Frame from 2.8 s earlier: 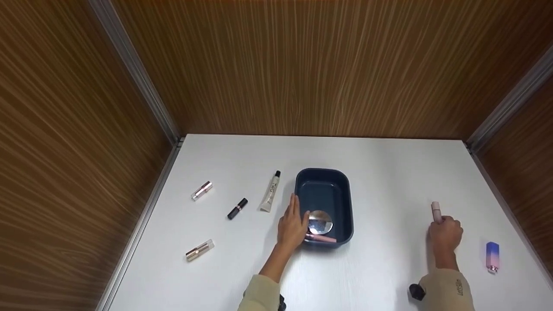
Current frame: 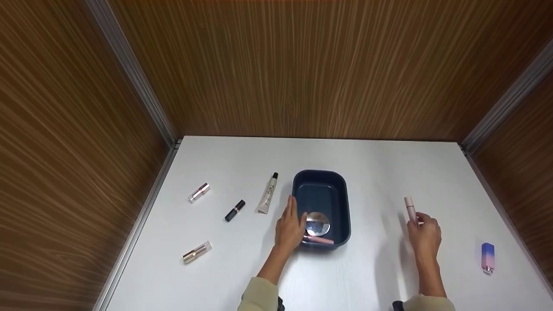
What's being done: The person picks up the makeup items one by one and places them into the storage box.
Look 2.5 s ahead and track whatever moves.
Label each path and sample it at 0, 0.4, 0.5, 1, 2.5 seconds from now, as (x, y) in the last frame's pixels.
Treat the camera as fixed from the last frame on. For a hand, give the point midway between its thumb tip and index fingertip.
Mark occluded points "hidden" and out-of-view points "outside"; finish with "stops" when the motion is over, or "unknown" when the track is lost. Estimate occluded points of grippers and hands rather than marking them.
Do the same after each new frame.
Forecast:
pale pink lip gloss tube: (411, 210) (409, 209) (408, 208) (404, 207) (389, 205)
right hand: (419, 215) (417, 214) (416, 213) (412, 211) (397, 210)

